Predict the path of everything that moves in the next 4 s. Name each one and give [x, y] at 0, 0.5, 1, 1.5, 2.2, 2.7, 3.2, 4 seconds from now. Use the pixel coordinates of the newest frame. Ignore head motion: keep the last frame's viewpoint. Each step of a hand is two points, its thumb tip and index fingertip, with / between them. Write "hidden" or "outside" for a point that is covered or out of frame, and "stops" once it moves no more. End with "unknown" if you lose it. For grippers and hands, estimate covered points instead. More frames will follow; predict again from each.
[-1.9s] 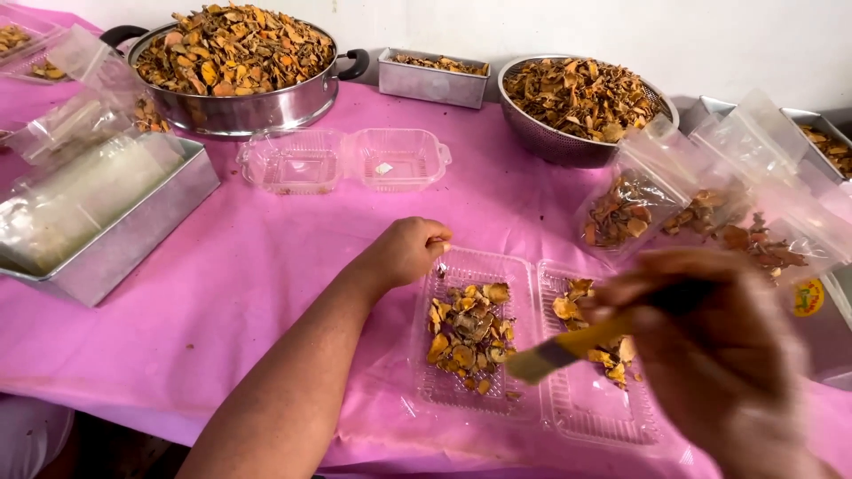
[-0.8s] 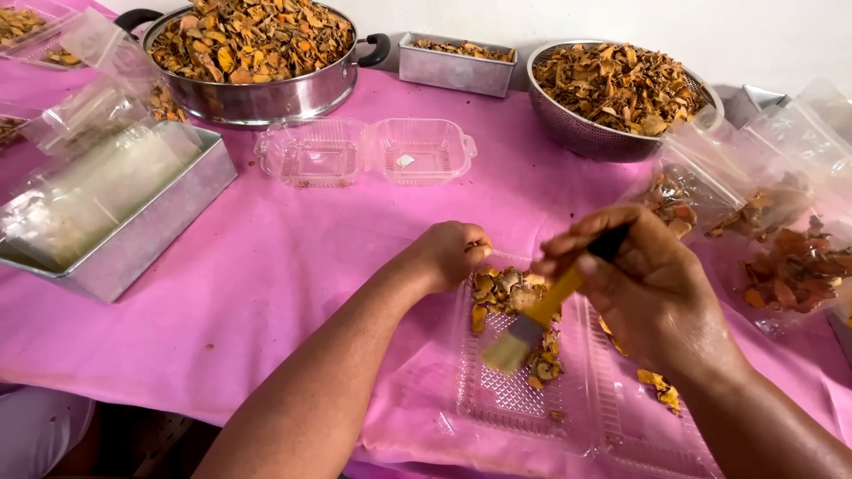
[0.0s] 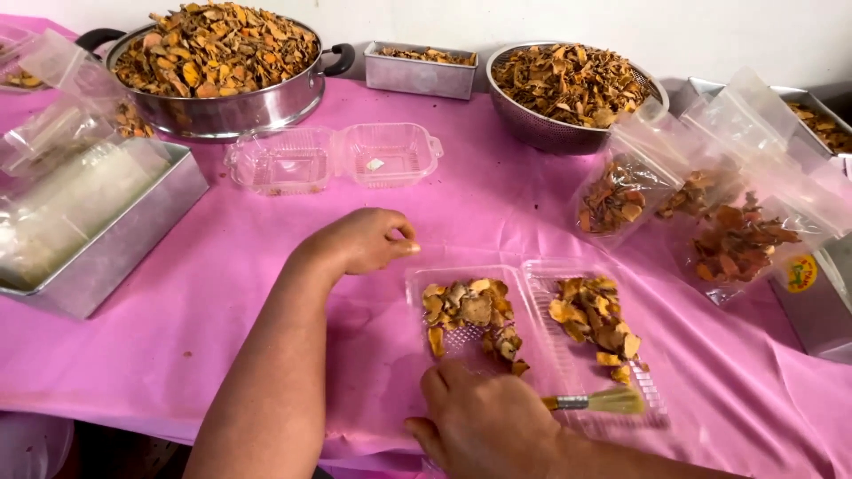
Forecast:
yellow-handled paintbrush: [549, 403] [687, 444] [640, 352] [592, 258] [651, 297] [667, 205] [668, 213] [667, 218]
clear clamshell container holding dried slices: [532, 339] [447, 343] [473, 295] [509, 301] [510, 303] [517, 309] stops
left hand: [418, 247]/[414, 244] [400, 229]/[400, 222] [393, 233]/[390, 221] [393, 259]/[414, 234] [406, 254]/[414, 245] [562, 333]/[560, 323] [593, 385]/[566, 366] [546, 349]/[592, 341]
right hand: [406, 429]/[439, 395] outside/[531, 443] [663, 276]/[628, 238] [602, 272]/[588, 246] [689, 298]/[658, 273] [733, 173]/[726, 163] [719, 183]/[703, 185] [710, 186]/[699, 189]

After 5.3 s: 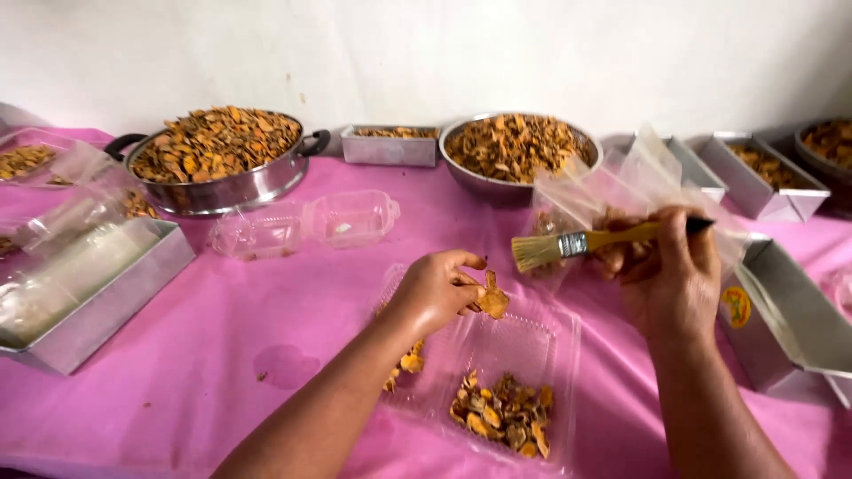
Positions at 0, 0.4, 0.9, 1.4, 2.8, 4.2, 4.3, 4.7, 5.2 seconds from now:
yellow-handled paintbrush: [610, 238] [555, 266] [598, 243] [597, 249] [595, 254] [606, 252] [605, 260] [597, 269] [571, 276]
large dried turmeric slice: [491, 298] [478, 276] [536, 324] [543, 339] stops
small dried turmeric slice: hidden hidden hidden hidden hidden hidden [507, 365] [496, 319] [510, 320]
left hand: [481, 292]/[486, 268] [482, 288]/[479, 260] [523, 320]/[534, 296] [517, 407]/[526, 424] [511, 329]/[530, 303] [504, 370]/[510, 381] [503, 363]/[504, 372] [479, 318]/[484, 324] [498, 314]/[496, 318]
right hand: [663, 213]/[651, 225] [589, 242]/[590, 238] [628, 223]/[632, 228] [623, 224]/[629, 232] [621, 226]/[625, 235] [637, 223]/[643, 231] [638, 226]/[641, 235] [622, 238]/[622, 244] [591, 242]/[595, 237]

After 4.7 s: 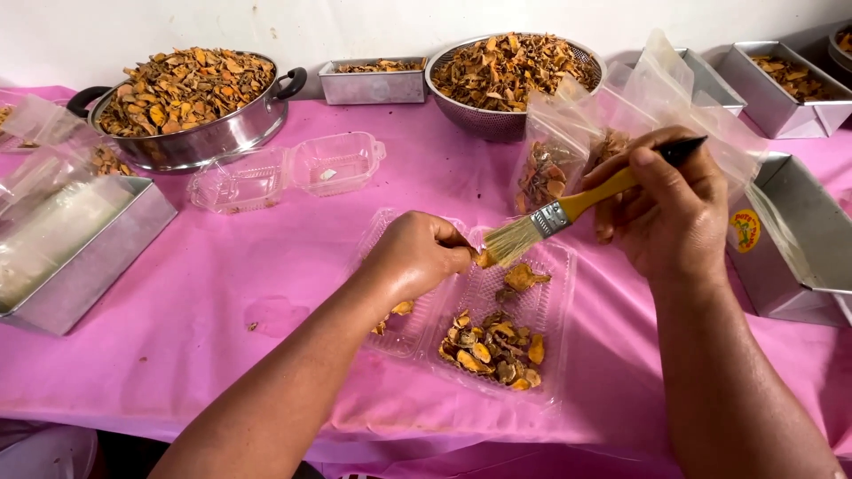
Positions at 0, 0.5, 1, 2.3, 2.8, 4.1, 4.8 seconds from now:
yellow-handled paintbrush: [592, 198] [566, 209] [553, 198] [591, 195] [565, 222] [593, 191] [575, 209]
small dried turmeric slice: [483, 259] [502, 260] [485, 253] [485, 253] hidden hidden hidden
small dried turmeric slice: hidden hidden hidden [487, 297] [475, 258] hidden hidden
left hand: [468, 260]/[473, 265] [491, 255]/[489, 259] [502, 319]/[490, 322] [490, 301]/[484, 299] [467, 256]/[471, 250] [460, 304]/[481, 313] [475, 237]/[480, 228]
right hand: [621, 161]/[621, 167] [589, 170]/[593, 164] [569, 175]/[569, 169] [625, 154]/[626, 162] [596, 177]/[597, 182] [623, 152]/[627, 161] [605, 166]/[608, 174]

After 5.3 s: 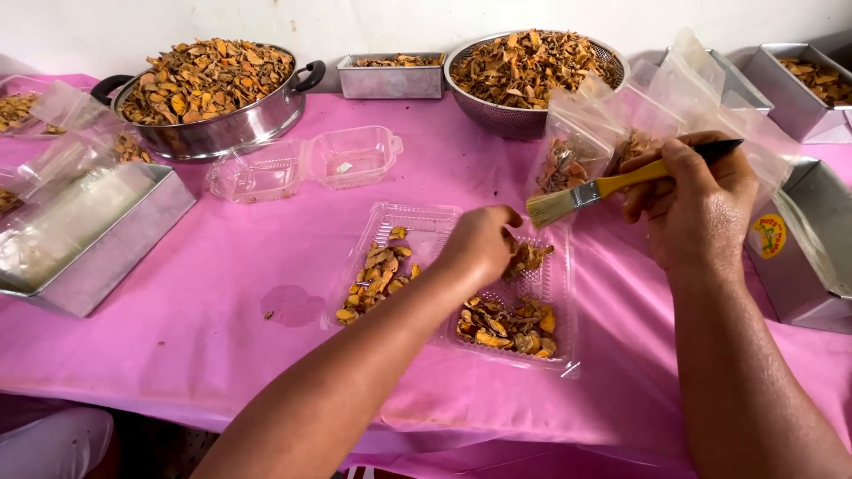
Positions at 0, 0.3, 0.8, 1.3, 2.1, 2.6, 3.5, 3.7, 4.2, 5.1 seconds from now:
yellow-handled paintbrush: [628, 180] [636, 176] [635, 178] [633, 179] [633, 179] [634, 179] [630, 186] [596, 203] [578, 213] [623, 187]
small dried turmeric slice: hidden hidden hidden hidden hidden hidden [502, 316] [493, 285] [470, 251] [493, 256]
left hand: [505, 244]/[525, 226] [502, 308]/[527, 323] [498, 313]/[515, 327] [506, 321]/[523, 332] [499, 330]/[507, 334] [498, 334]/[511, 340] [496, 318]/[509, 313] [490, 281]/[494, 267] [470, 256]/[468, 244] [500, 244]/[504, 232]
right hand: [667, 145]/[672, 158] [680, 141]/[683, 156] [675, 145]/[680, 157] [673, 145]/[682, 154] [673, 145]/[676, 156] [675, 144]/[677, 156] [670, 150]/[671, 162] [633, 169]/[632, 180] [615, 178]/[617, 186] [664, 151]/[665, 168]

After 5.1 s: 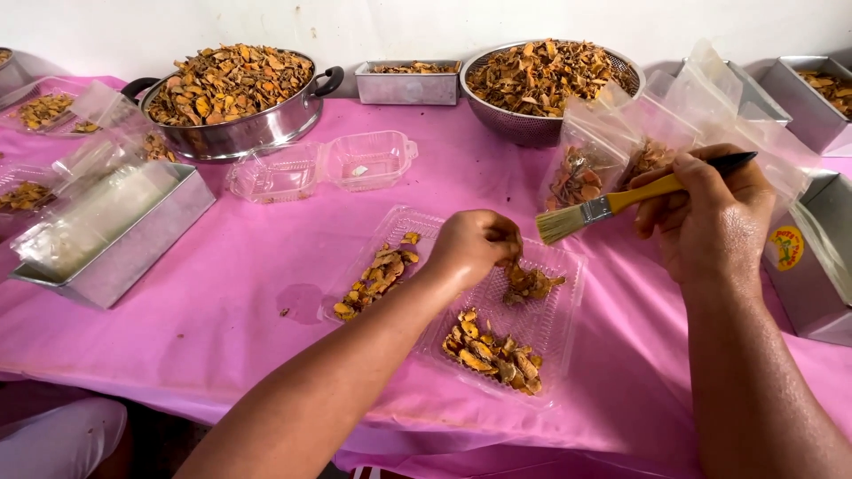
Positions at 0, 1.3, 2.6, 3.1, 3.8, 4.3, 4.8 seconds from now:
yellow-handled paintbrush: [639, 194] [638, 196] [587, 226] [630, 189] [622, 196] [634, 196] [590, 227]
small dried turmeric slice: hidden hidden [486, 234] [526, 266] hidden hidden hidden
small dried turmeric slice: hidden hidden hidden hidden hidden [495, 280] [484, 236]
left hand: [514, 248]/[518, 236] [510, 362]/[512, 360] [487, 244]/[486, 241] [528, 265]/[519, 266] [476, 366]/[487, 368] [498, 277]/[500, 267] [477, 249]/[483, 240]
right hand: [681, 160]/[682, 177] [677, 161]/[677, 175] [623, 195]/[625, 212] [674, 163]/[680, 173] [657, 166]/[661, 176] [683, 171]/[683, 182] [629, 198]/[623, 207]

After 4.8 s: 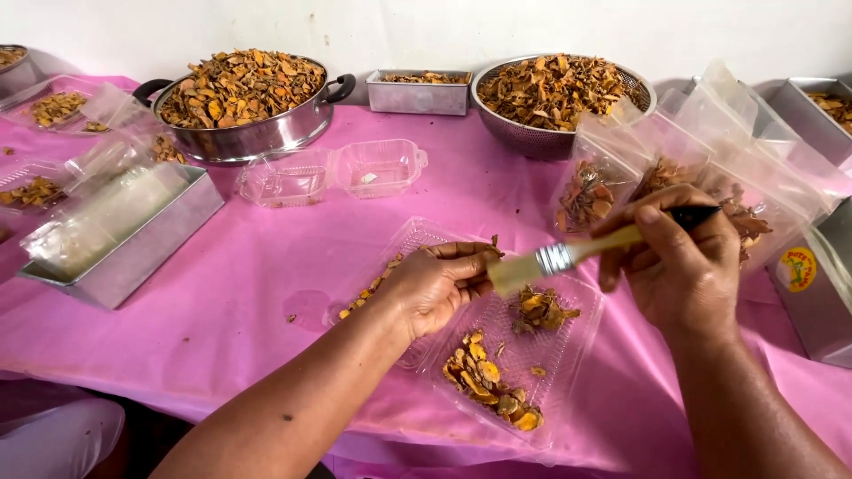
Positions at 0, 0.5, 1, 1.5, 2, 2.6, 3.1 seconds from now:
yellow-handled paintbrush: [604, 243] [644, 208] [638, 212] stops
small dried turmeric slice: [494, 247] [544, 272] hidden hidden hidden hidden hidden
left hand: [487, 260]/[493, 251] [534, 278]/[542, 271] [485, 342]/[502, 356] [487, 369]/[504, 386] [509, 416]/[539, 412] [507, 414]/[535, 419] [520, 413]/[547, 411]
right hand: [644, 215]/[637, 224] [688, 186]/[694, 199] [679, 188]/[682, 200] stops

